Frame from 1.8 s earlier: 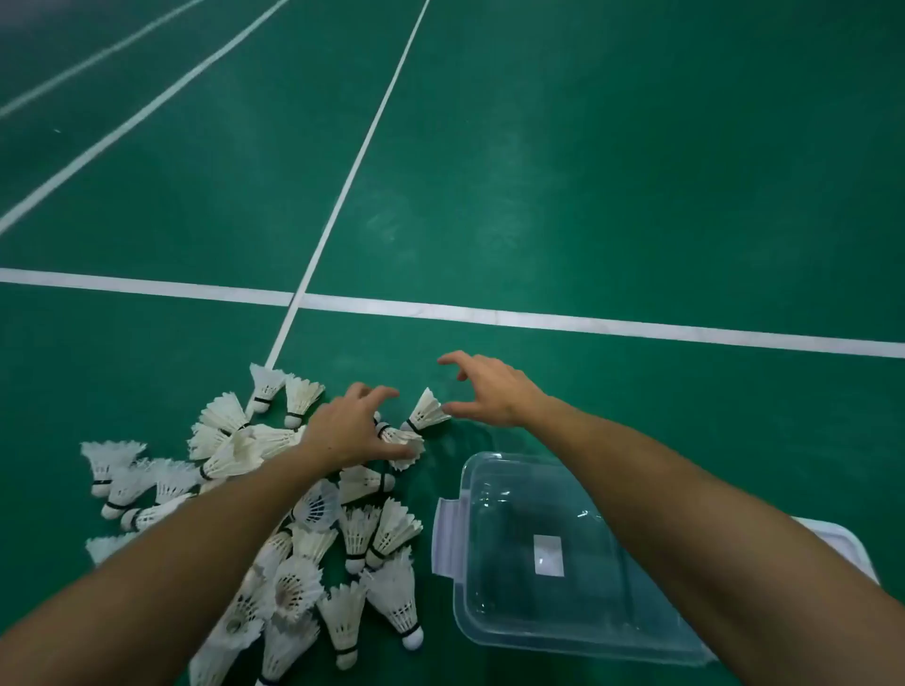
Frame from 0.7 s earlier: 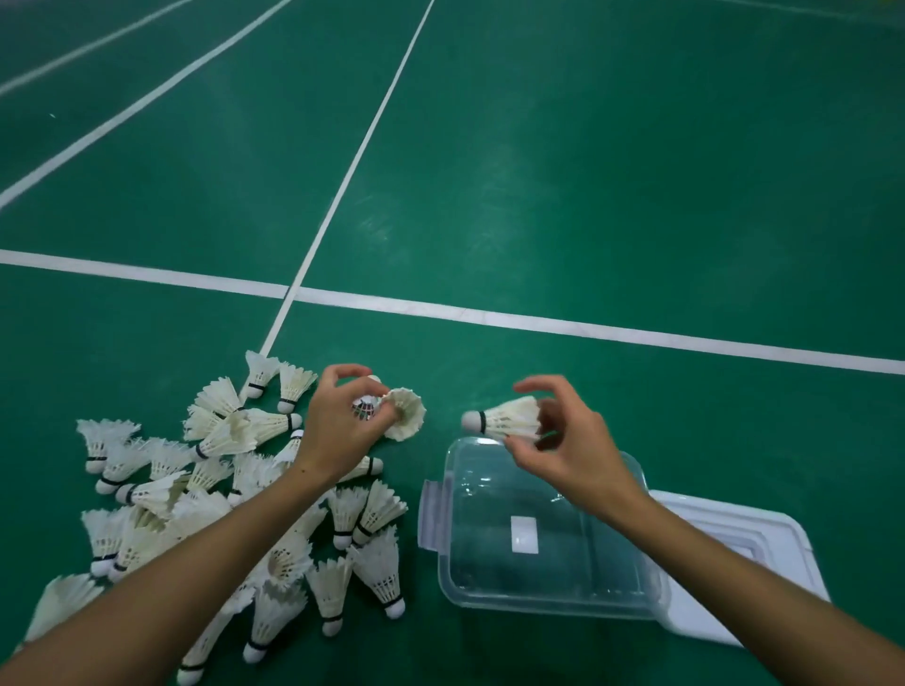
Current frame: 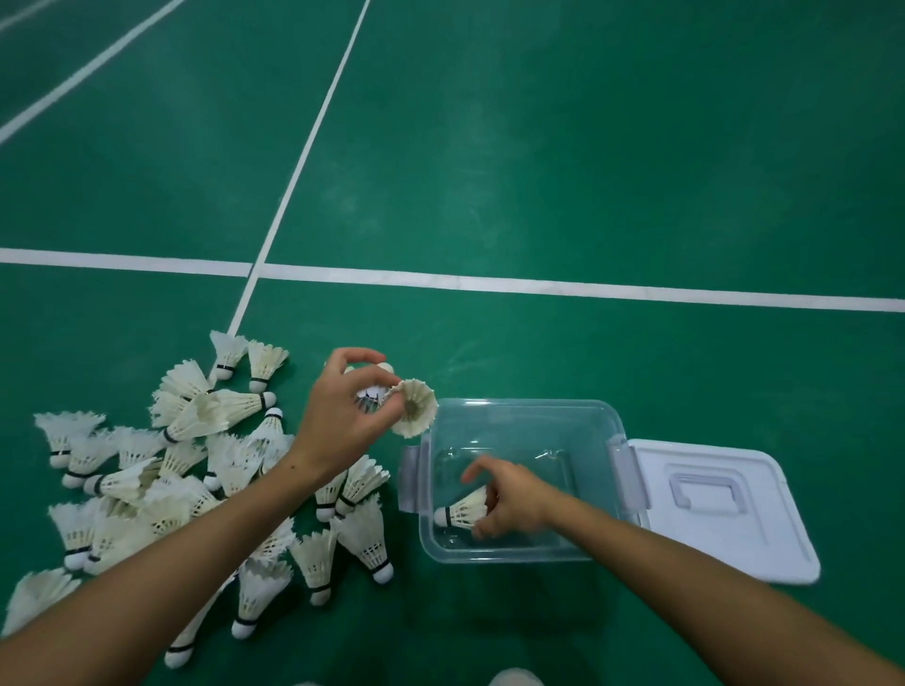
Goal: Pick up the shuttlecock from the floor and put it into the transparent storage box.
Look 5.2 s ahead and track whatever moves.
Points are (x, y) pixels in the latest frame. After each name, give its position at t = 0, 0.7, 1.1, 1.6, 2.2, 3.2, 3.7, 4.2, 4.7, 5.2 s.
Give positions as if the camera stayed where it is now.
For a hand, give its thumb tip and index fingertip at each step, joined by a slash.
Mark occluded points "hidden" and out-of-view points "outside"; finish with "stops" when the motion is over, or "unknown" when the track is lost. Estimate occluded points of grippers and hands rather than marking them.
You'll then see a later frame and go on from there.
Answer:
cream feather shuttlecock: (464, 512) (480, 511) (480, 511) (480, 511) (480, 511) (474, 533) (477, 532) (463, 519) stops
cream feather shuttlecock: (412, 407) (483, 404) (522, 430) (508, 514) (512, 514) (511, 518) (508, 525) (498, 524) stops
white shuttlecock: (373, 393) (457, 379) (446, 373) (437, 391) (508, 424) (550, 509) (529, 521) stops
left hand: (405, 392)/(402, 390) (489, 382)/(461, 391) (482, 379)/(473, 386) (459, 409)/(453, 377) (509, 450)/(510, 394) (504, 536)/(514, 464) (505, 531)/(510, 469) (469, 454)/(458, 404) (281, 448)/(266, 399) (290, 451)/(288, 415)
right hand: (477, 536)/(467, 480) (477, 437)/(492, 390) (533, 442)/(545, 399) (516, 519)/(513, 463) (532, 477)/(543, 428) (559, 510)/(541, 454) (531, 535)/(521, 478) (526, 465)/(533, 416) (342, 417)/(342, 376) (336, 431)/(297, 406)

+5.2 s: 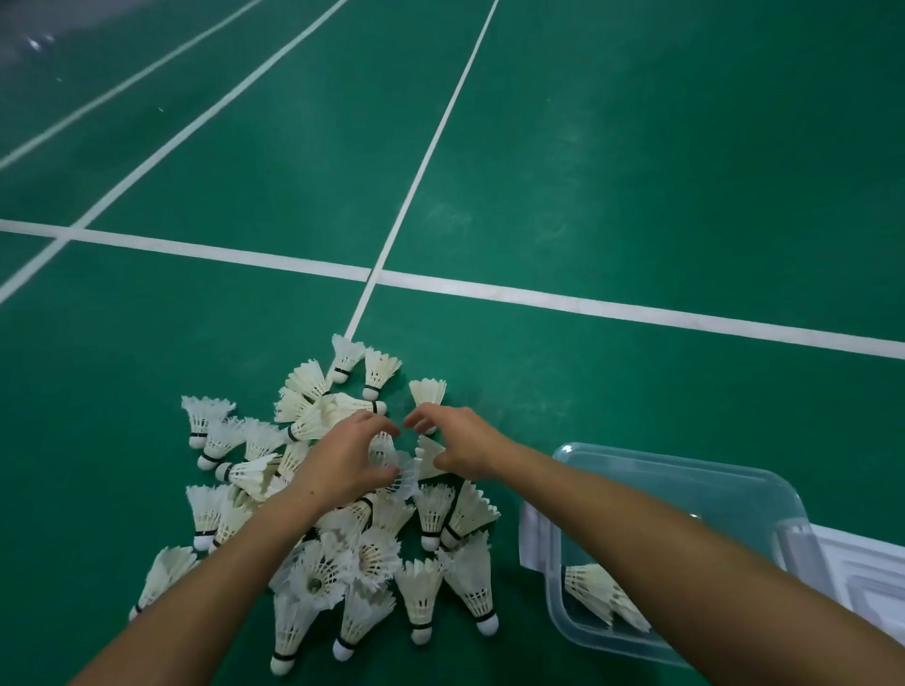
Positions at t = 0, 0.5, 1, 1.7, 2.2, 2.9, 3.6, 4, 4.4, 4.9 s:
cream feather shuttlecock: (430, 458) (441, 464) (566, 392) (759, 548) (721, 583) (682, 589) (781, 613) stops
white plastic shuttlecock: (394, 474) (381, 461) (473, 456) (628, 602) (615, 599) (642, 590) (708, 579) (748, 548) (804, 551) (798, 559)
white feather shuttlecock: (380, 447) (427, 438) (501, 424) (652, 570) (640, 565) (650, 552) (672, 525) (691, 534) (693, 567) (683, 568)
left hand: (401, 469)/(401, 431) (380, 455)/(396, 439) (485, 448)/(494, 415) (639, 606)/(704, 575) (631, 597)/(660, 577) (651, 579)/(674, 551) (690, 528)/(664, 506) (758, 590)/(702, 545) (737, 634)/(680, 552) (689, 615)/(676, 563)
right hand: (447, 456)/(411, 422) (436, 461)/(436, 449) (581, 412)/(597, 412) (774, 556)/(806, 570) (729, 573)/(749, 580) (689, 617)/(691, 595) (692, 617)/(722, 568) (725, 581)/(715, 562) (789, 566)/(789, 566) (788, 568)/(784, 571)

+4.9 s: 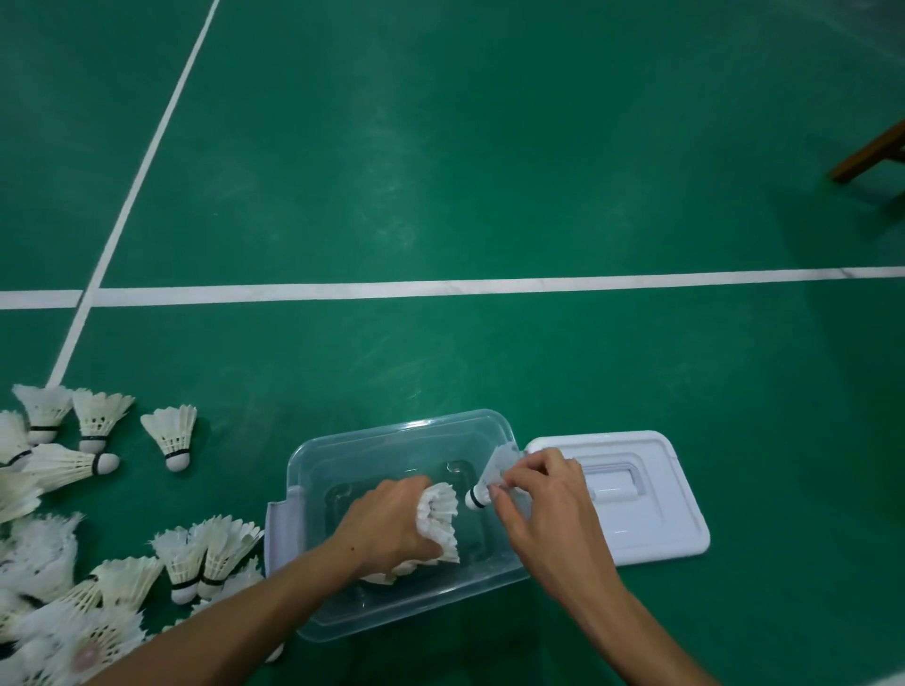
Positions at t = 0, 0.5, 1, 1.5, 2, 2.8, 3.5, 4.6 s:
white plastic shuttlecock: (495, 478) (452, 527) (463, 524) (463, 524) (458, 517) (429, 522) (455, 540) (469, 535)
white feather shuttlecock: (437, 515) (423, 510) (430, 505) (467, 461) (495, 472) (453, 515) (476, 533) (476, 540)
left hand: (444, 554)/(435, 512) (432, 553)/(426, 517) (447, 546)/(430, 515) (471, 501)/(460, 469) (461, 535)/(450, 505) (454, 552)/(443, 514) (448, 539)/(463, 512) (75, 479)/(11, 422)
right hand: (495, 487)/(496, 489) (463, 532)/(452, 527) (475, 511)/(467, 476) (471, 476)/(473, 476) (503, 484)/(508, 475) (473, 512)/(464, 489) (517, 474)/(507, 457) (147, 435)/(147, 396)

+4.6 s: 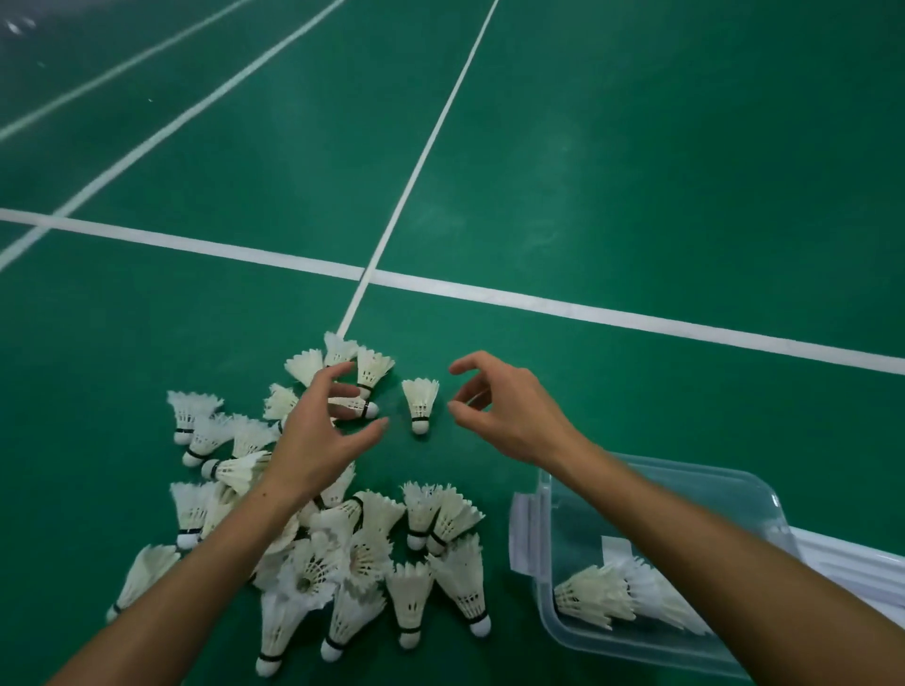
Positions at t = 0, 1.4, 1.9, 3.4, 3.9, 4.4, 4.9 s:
cream feather shuttlecock: (420, 403) (489, 394) (628, 513) (576, 537) stops
cream feather shuttlecock: (352, 407) (406, 375) (535, 410) (663, 502) (624, 530) (605, 539) (605, 539)
cream feather shuttlecock: hidden (383, 375) (506, 410) (581, 455) (567, 464) (601, 477) (651, 486)
left hand: (387, 421)/(356, 364) (427, 392)/(405, 351) (554, 439)/(527, 385) (628, 495)/(625, 429) (613, 506)/(606, 439) (648, 538)/(626, 429) (692, 543)/(693, 430)
right hand: (450, 403)/(451, 370) (504, 403)/(503, 361) (648, 530)/(651, 492) (678, 520)/(687, 471) (636, 542)/(638, 499) (633, 531)/(639, 492) (663, 512)/(666, 487)

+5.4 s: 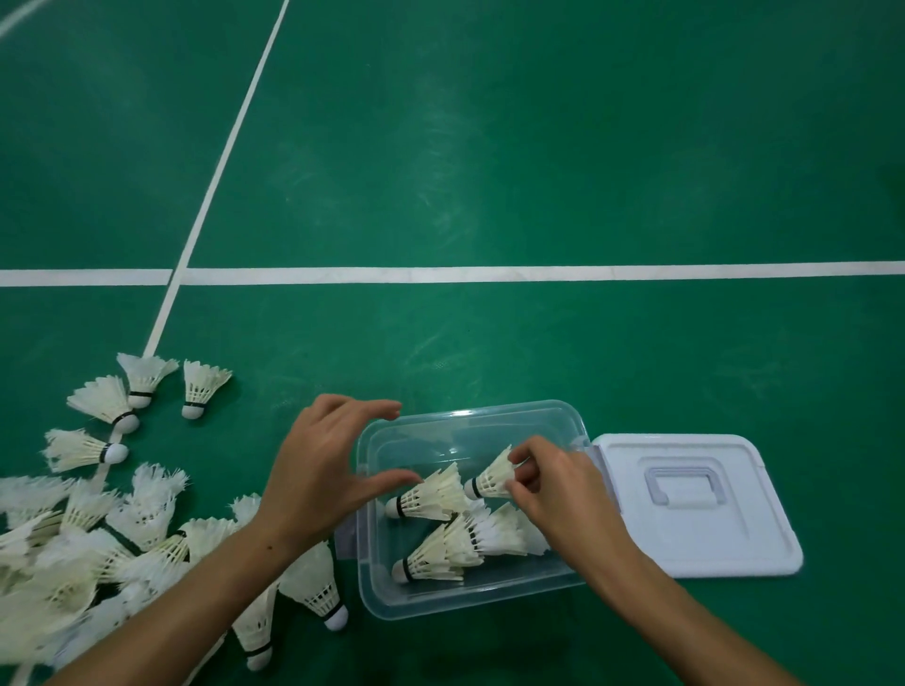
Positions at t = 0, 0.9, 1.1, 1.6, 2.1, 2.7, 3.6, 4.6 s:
cream feather shuttlecock: (493, 477) (472, 481) stops
white feather shuttlecock: (256, 523) (256, 523) (256, 523) (256, 523) (256, 523) (244, 515) (495, 432) (504, 458)
cream feather shuttlecock: (299, 524) (299, 524) (299, 524) (299, 524) (299, 524) (285, 534) (511, 481) (518, 515)
white feather shuttlecock: (157, 488) (157, 488) (157, 488) (157, 488) (157, 488) (158, 490) (393, 513) (420, 549)
left hand: (418, 480)/(394, 413) (340, 486)/(316, 434) (277, 513)/(256, 459) (144, 541)/(117, 478) (169, 536)/(158, 479) (167, 517)/(192, 475) (460, 437)/(453, 416) (483, 486)/(481, 436)
right hand: (508, 478)/(510, 457) (486, 488)/(496, 466) (468, 462)/(472, 441) (244, 438)/(248, 397) (267, 517)/(251, 477) (268, 504)/(265, 506) (514, 452)/(527, 457) (519, 467)/(521, 471)

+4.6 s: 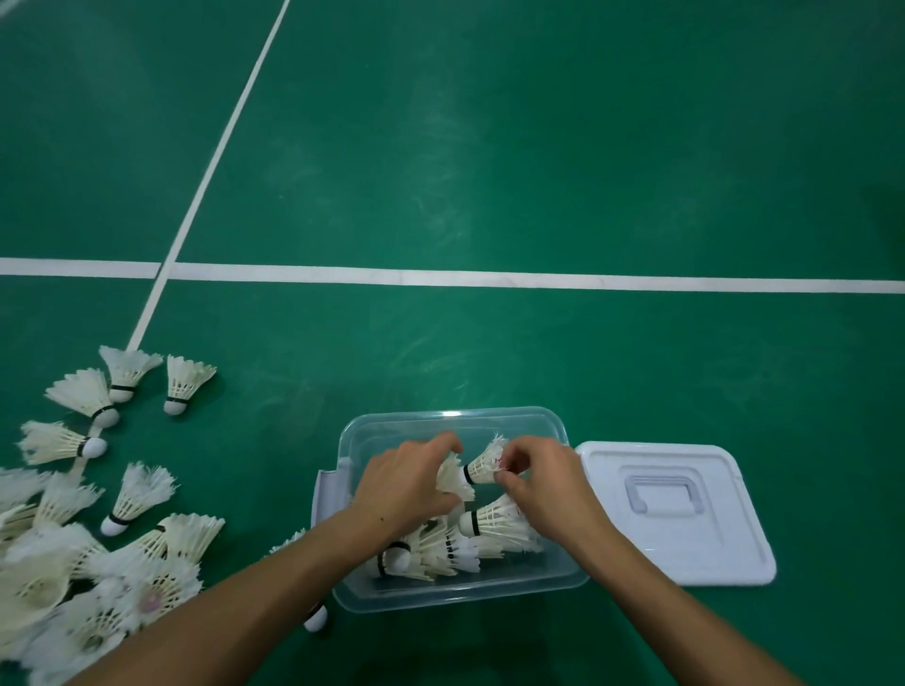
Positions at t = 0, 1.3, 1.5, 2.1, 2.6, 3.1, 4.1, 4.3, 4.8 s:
cream feather shuttlecock: (407, 501) (407, 501) (407, 501) (407, 501) (407, 501) (407, 501) hidden hidden (369, 506)
white feather shuttlecock: (485, 463) (464, 480) (460, 483) stops
cream feather shuttlecock: (496, 519) (506, 470) (488, 475) (476, 474) hidden hidden (476, 469) (462, 473) (469, 474)
white feather shuttlecock: (399, 552) (391, 559) (389, 563) (398, 563) (423, 516) (488, 472) (511, 464) (487, 468) (490, 467)
left hand: (464, 489)/(463, 439) (446, 482)/(455, 448) (449, 488)/(456, 452) (451, 489)/(462, 433) (494, 494)/(484, 398) (440, 437)/(446, 423) (488, 480)/(480, 425) (478, 486)/(474, 437) (484, 475)/(480, 442)
right hand: (499, 472)/(501, 476) (517, 474)/(502, 439) (510, 475)/(491, 441) (486, 484)/(468, 440) (453, 520)/(445, 471) (505, 485)/(500, 435) (507, 470)/(517, 418) (495, 478)/(498, 425) (509, 451)/(503, 405)

